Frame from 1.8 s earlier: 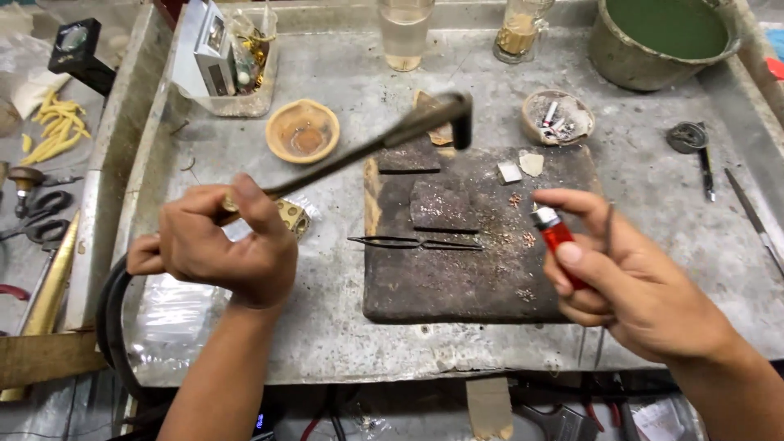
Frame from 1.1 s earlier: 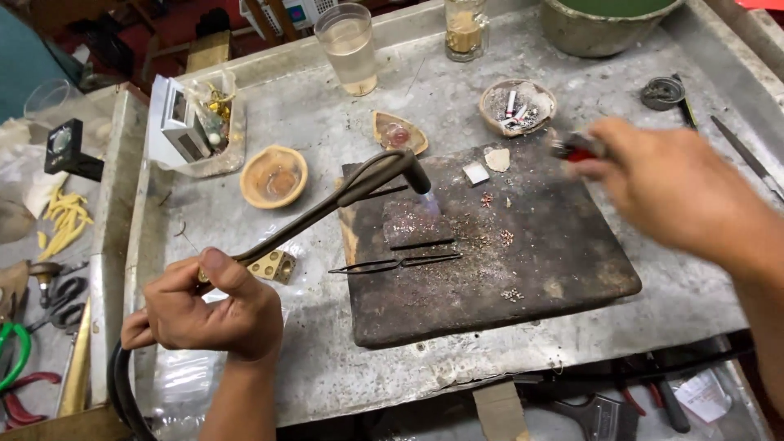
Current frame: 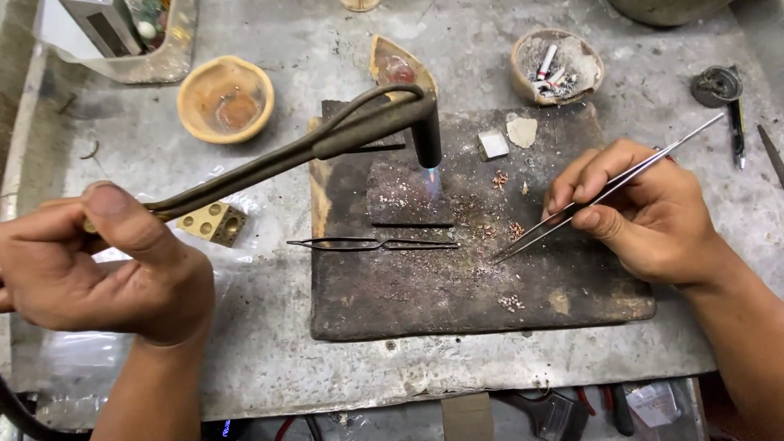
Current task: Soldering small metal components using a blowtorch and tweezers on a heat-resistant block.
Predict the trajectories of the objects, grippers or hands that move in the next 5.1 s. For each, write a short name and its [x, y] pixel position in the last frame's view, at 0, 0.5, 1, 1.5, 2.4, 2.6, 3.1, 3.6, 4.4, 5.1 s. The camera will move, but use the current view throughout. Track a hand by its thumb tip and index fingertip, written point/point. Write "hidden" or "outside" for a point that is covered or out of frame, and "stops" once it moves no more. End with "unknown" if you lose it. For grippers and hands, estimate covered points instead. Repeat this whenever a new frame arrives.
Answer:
gas blowtorch: [257, 170] [257, 171] [289, 191] [310, 211] [311, 205] [305, 199] [297, 190] [293, 187] [295, 200] [295, 220]
long steel tweezers: [609, 187] [612, 191] [600, 129] [587, 137] [590, 137] [573, 142] [569, 143] [570, 141] [569, 143] [561, 144]
left hand: [91, 187]/[111, 227] [91, 192]/[116, 231] [129, 202]/[139, 230] [167, 210]/[185, 244] [158, 208]/[184, 241] [151, 205]/[170, 235] [145, 200]/[153, 220] [133, 202]/[156, 235] [137, 209]/[162, 238] [138, 226]/[154, 238]
right hand: [579, 218]/[586, 199] [576, 222]/[591, 203] [544, 163]/[562, 146] [539, 169]/[556, 150] [539, 169]/[556, 150] [536, 164]/[554, 142] [532, 163]/[549, 143] [536, 163]/[550, 143] [535, 166]/[550, 146] [524, 171]/[535, 152]

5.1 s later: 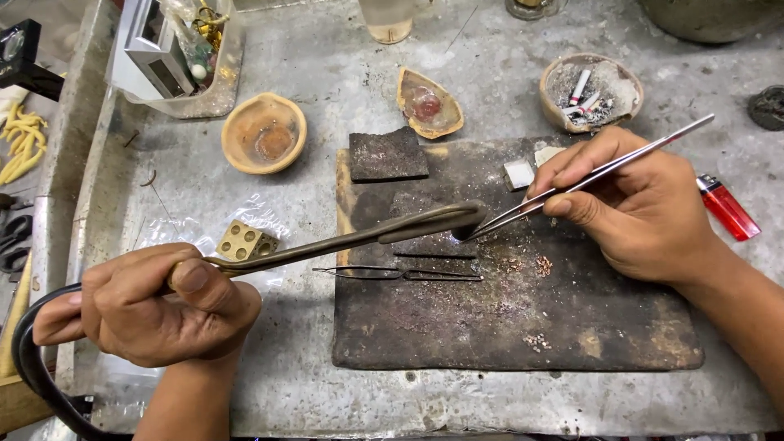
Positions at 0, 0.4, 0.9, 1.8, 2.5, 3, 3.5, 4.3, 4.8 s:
gas blowtorch: [321, 247] [323, 248] [326, 243] [337, 273] [332, 269] [335, 261] [342, 275] stops
long steel tweezers: [590, 178] [593, 175] [593, 175] [628, 196] [627, 200] [625, 199] [627, 205] stops
left hand: [179, 256]/[194, 264] [181, 258]/[195, 263] [180, 255]/[196, 261] [196, 280]/[197, 278] [187, 284]/[194, 279] [189, 274]/[201, 273] [202, 288]/[222, 286] [199, 302]/[215, 301] [202, 297]/[209, 283]
right hand: [550, 205]/[562, 185] [546, 206]/[560, 183] [548, 206]/[562, 183] [583, 226]/[599, 208] [576, 237]/[587, 221] stops

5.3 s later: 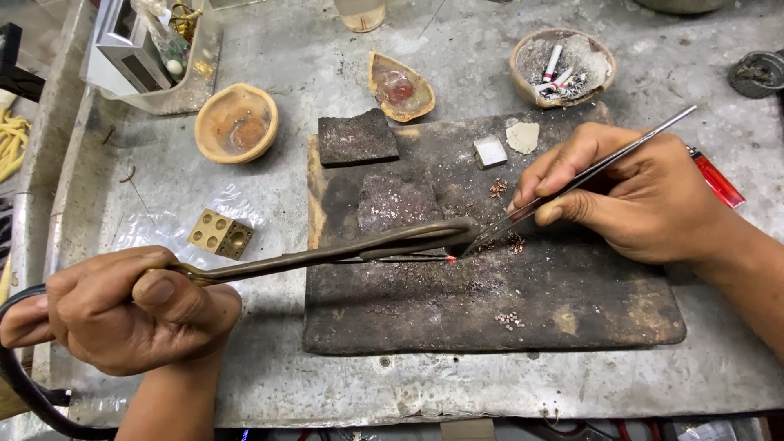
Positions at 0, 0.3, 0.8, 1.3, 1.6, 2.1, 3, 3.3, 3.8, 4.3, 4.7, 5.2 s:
gas blowtorch: [300, 258] [301, 257] [296, 253] [297, 257] [297, 257] [287, 229] [301, 253] [300, 254] [299, 255] [298, 252] [288, 235] [301, 254]
left hand: [144, 270]/[177, 265] [146, 271]/[158, 260] [139, 269]/[153, 255] [143, 274]/[159, 266] [138, 278]/[149, 261] [132, 250]/[156, 251] [148, 266]/[183, 266] [144, 265]/[174, 267] [150, 270]/[161, 265] [146, 266]/[162, 262] [135, 254]/[153, 250] [156, 268]/[166, 267]

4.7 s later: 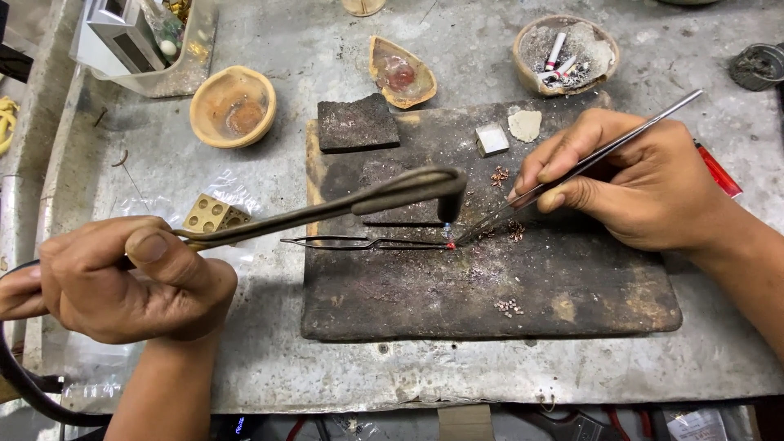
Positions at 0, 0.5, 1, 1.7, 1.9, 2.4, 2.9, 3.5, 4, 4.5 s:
gas blowtorch: [288, 220] [301, 240] [300, 240] [295, 228] [298, 232] [273, 204] [302, 242] stops
left hand: [132, 236]/[149, 233] [153, 251]/[162, 251] [153, 250]/[159, 250] [141, 241]/[150, 237] [142, 246]/[151, 242] [115, 221]/[146, 237] [149, 253]/[159, 252] [146, 251]/[155, 252] [146, 257]/[151, 251] [143, 254]/[148, 251]

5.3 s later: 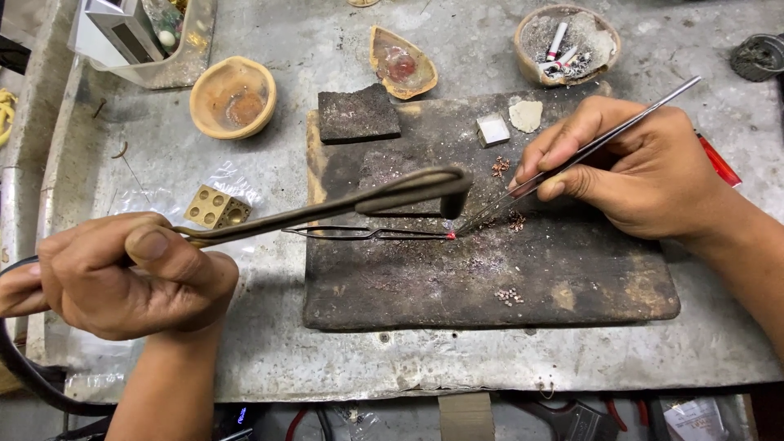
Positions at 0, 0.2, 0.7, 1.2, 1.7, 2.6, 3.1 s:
gas blowtorch: [288, 218] [275, 206] [275, 204] outside [37, 181] [47, 198] [47, 198]
long steel tweezers: [584, 152] [584, 152] [583, 151] [611, 139] [581, 138] [569, 162] [574, 159]
left hand: [131, 234]/[148, 235] [112, 226]/[148, 234] [106, 223]/[137, 229] outside [49, 212]/[7, 238] [335, 238]/[333, 227] [336, 236]/[334, 226]
right hand: [540, 188]/[554, 169] [540, 190]/[553, 168] [538, 191]/[550, 170] [566, 178]/[573, 154] [550, 169]/[562, 152] [540, 195]/[547, 173] [542, 193]/[550, 170]

